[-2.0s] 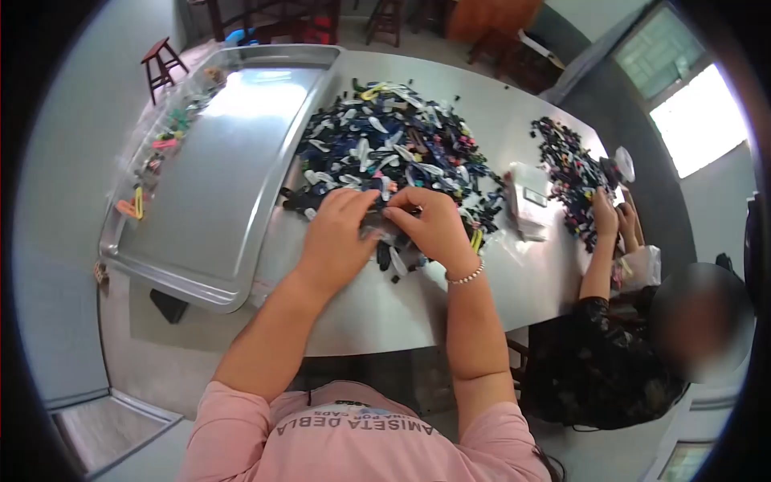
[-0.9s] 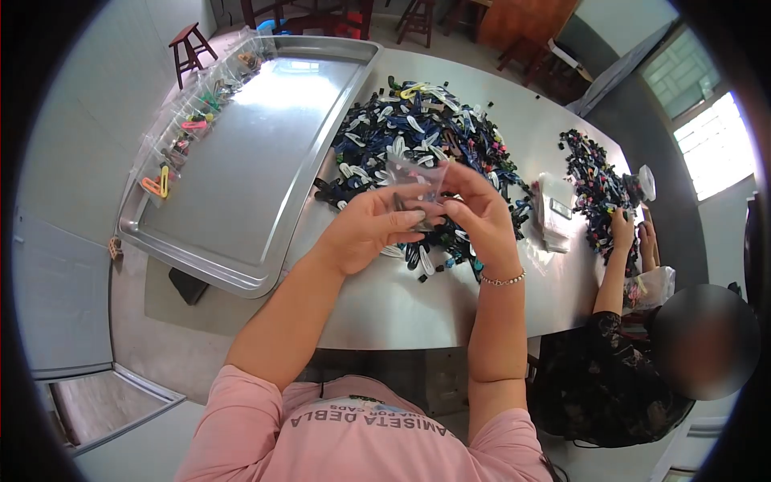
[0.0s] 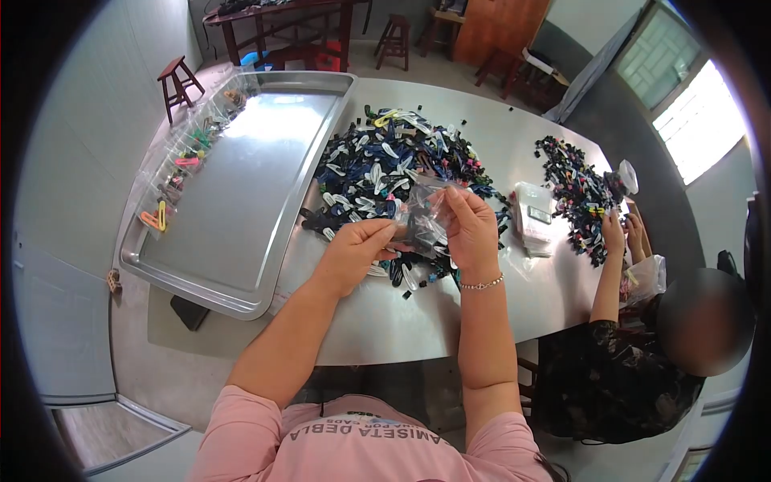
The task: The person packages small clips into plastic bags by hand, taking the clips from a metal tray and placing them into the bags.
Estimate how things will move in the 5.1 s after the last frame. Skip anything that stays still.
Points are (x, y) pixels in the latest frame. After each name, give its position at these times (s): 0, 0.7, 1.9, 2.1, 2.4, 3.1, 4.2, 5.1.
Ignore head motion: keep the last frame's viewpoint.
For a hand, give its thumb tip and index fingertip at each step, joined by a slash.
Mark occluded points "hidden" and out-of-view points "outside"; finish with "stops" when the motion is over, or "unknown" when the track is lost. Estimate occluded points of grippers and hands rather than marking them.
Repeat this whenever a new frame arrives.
small clear plastic bag with dark clips: (425, 217) (422, 247) (380, 196) (338, 207) (229, 202) (150, 241) stops
left hand: (393, 229)/(406, 227) (400, 244)/(404, 241) (404, 233)/(389, 203) (364, 224)/(365, 210) (222, 200)/(229, 187) (116, 219)/(105, 219) (317, 285)/(318, 280) (336, 275)/(335, 272)
right hand: (452, 190)/(442, 194) (425, 213)/(426, 211) (396, 236)/(388, 220) (394, 250)/(381, 232) (404, 232)/(392, 225) (397, 225)/(388, 220) (384, 249)/(380, 242) (370, 262)/(365, 261)

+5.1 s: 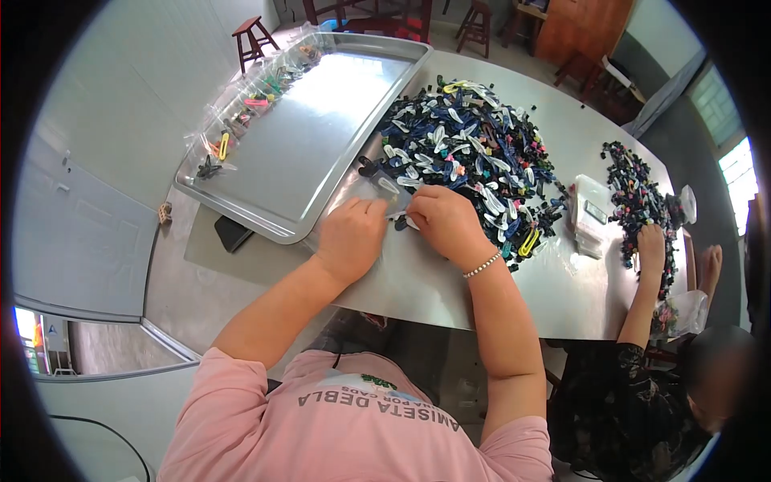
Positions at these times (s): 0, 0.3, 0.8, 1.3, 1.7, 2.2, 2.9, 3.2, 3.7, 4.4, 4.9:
small clear plastic bag: (395, 205) (442, 159) (440, 151) (445, 162) (455, 181) (450, 184) (445, 203) (444, 187) (446, 168) (433, 157) (428, 153)
dark brown hair clip: hidden hidden hidden hidden hidden hidden hidden (491, 126) (491, 135) (465, 144) (413, 160)
left hand: (381, 219)/(380, 215) (377, 215)/(379, 211) (447, 167)/(452, 161) (447, 180)/(449, 178) (448, 188)/(449, 183) (445, 189)/(453, 173) (444, 224)/(465, 183) (447, 207)/(450, 174) (440, 187)/(435, 158) (427, 175)/(418, 149) (430, 171)/(418, 141)
right hand: (417, 213)/(412, 211) (471, 172)/(473, 172) (463, 185)/(463, 165) (458, 173)/(459, 149) (455, 186)/(464, 182) (463, 196)/(456, 180) (452, 231)/(446, 220) (463, 205)/(459, 186) (496, 145)/(502, 140) (485, 152)/(486, 141) (489, 157)/(490, 149)

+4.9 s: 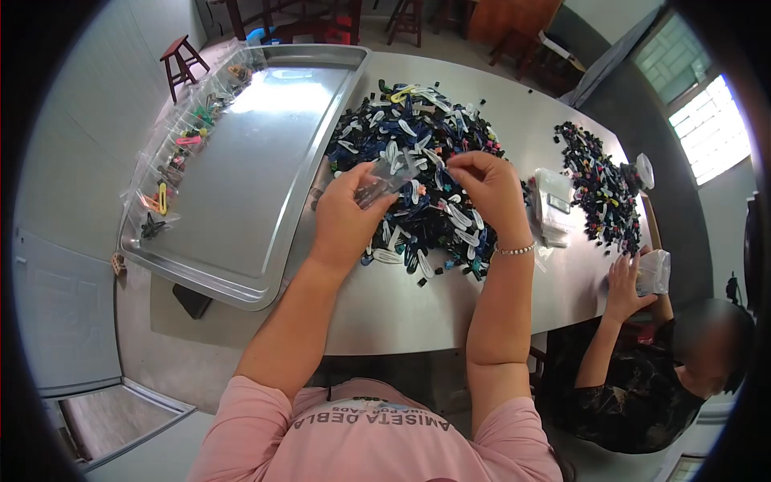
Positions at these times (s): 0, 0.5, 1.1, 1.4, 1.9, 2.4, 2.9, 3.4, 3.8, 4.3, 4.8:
small clear plastic bag: (387, 180) (373, 169) (374, 169) (376, 171) (381, 173) (386, 177) (394, 181) (398, 182) stops
yellow hair clip: (499, 248) (499, 248) (499, 248) (499, 248) (499, 248) (499, 248) (470, 207) (451, 178) (451, 185) (451, 191) (448, 191)
left hand: (391, 200)/(373, 167) (382, 186)/(362, 161) (384, 187)/(362, 165) (387, 188)/(364, 165) (392, 193)/(371, 166) (394, 195)/(375, 168) (392, 201)/(376, 169) (394, 204)/(380, 172) stops
right hand: (452, 174)/(451, 165) (430, 186)/(430, 162) (475, 168)/(465, 158) (479, 172)/(473, 160) (455, 171)/(454, 170) (519, 211)/(520, 213) (468, 207)/(474, 185) (463, 168)/(459, 158) (453, 180)/(453, 163) (453, 190)/(450, 178) (461, 178)/(464, 173)

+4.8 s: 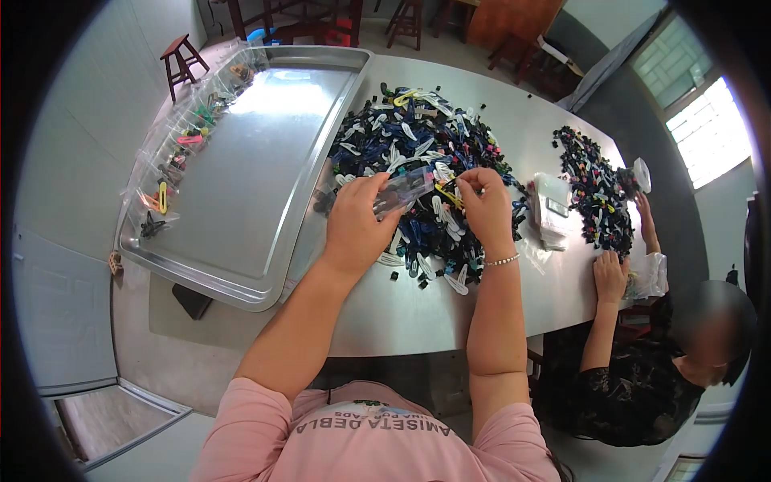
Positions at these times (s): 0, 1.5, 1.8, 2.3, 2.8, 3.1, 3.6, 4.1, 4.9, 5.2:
yellow hair clip: (449, 194) (455, 169) (453, 202) (440, 186) (403, 211) (392, 207) stops
white hair clip: hidden hidden hidden hidden hidden hidden hidden (464, 191) (466, 169) hidden
right hand: (463, 182)/(466, 177) (460, 186)/(454, 163) (452, 188)/(450, 177) (457, 178)/(461, 173) (422, 202)/(424, 198) (463, 182)/(464, 179) (466, 214)/(466, 191) (461, 197)/(462, 194) (470, 175)/(453, 169) (489, 163)/(455, 164)

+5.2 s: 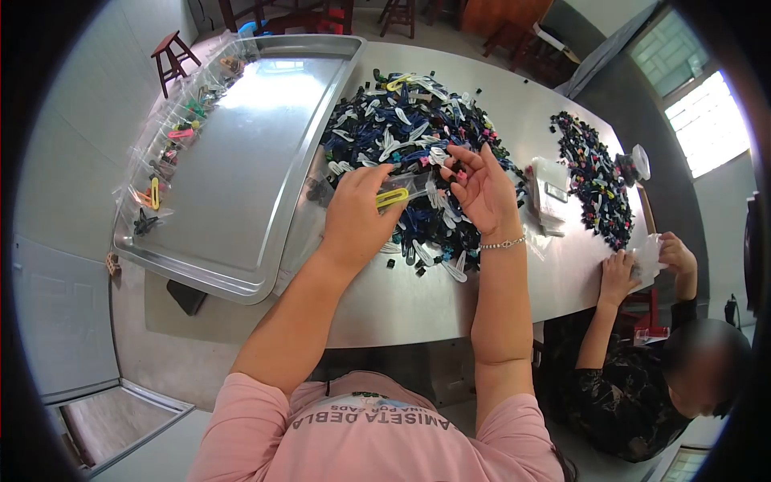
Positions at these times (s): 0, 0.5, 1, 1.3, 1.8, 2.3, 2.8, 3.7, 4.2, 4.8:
small clear plastic bag: (406, 188) (403, 193) (401, 190) (406, 172) (404, 185) (422, 195) (416, 187) (145, 206) (145, 215) (146, 225)
yellow hair clip: (392, 196) (393, 198) (391, 196) (385, 188) (407, 190) (422, 211) (412, 203) (153, 206) (148, 215) (142, 226)
bunch of tiny black and pink claw clips: (454, 175) (441, 178) (420, 179) (420, 167) hidden hidden hidden hidden hidden hidden
left hand: (400, 201)/(389, 168) (397, 206)/(388, 169) (398, 203)/(386, 167) (401, 192)/(383, 156) (413, 204)/(418, 169) (412, 198)/(417, 191) (394, 195)/(398, 177) (134, 203)/(139, 202) (152, 224)/(143, 204) (335, 224)/(326, 214)
right hand: (486, 146)/(450, 147) (472, 148)/(438, 144) (454, 141)/(421, 142) (477, 142)/(460, 135) (422, 184)/(418, 154) (434, 186)/(431, 175) (437, 181)/(432, 179) (412, 191)/(406, 188) (412, 186)/(406, 184) (420, 184)/(415, 181)

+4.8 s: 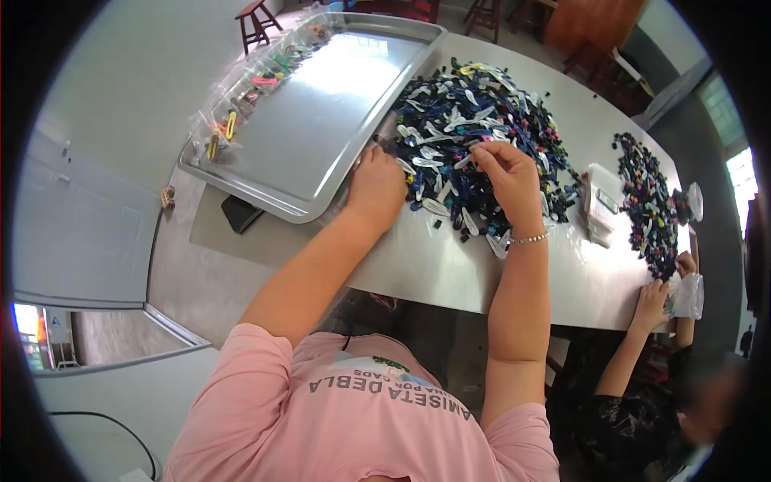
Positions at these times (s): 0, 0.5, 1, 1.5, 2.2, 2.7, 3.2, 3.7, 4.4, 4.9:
small clear plastic bag: hidden (447, 129) (471, 123) (471, 139) (480, 171) (476, 164) (470, 168) (475, 163) (457, 165) (463, 167)
left hand: (393, 178)/(387, 168) (436, 139)/(434, 134) (443, 127)/(446, 125) (464, 146)/(465, 145) (466, 167)/(468, 169) (466, 171)/(465, 172) (465, 172)/(463, 170) (467, 172)/(465, 167) (463, 173)/(471, 159) (456, 175)/(471, 142)
right hand: (477, 152)/(473, 150) (470, 156)/(461, 161) (497, 142)/(502, 146) (508, 139)/(506, 122) (501, 159)/(497, 152) (502, 152)/(511, 132) (485, 158)/(493, 152) (490, 156)/(494, 158) (470, 189)/(461, 168) (465, 201)/(460, 181)

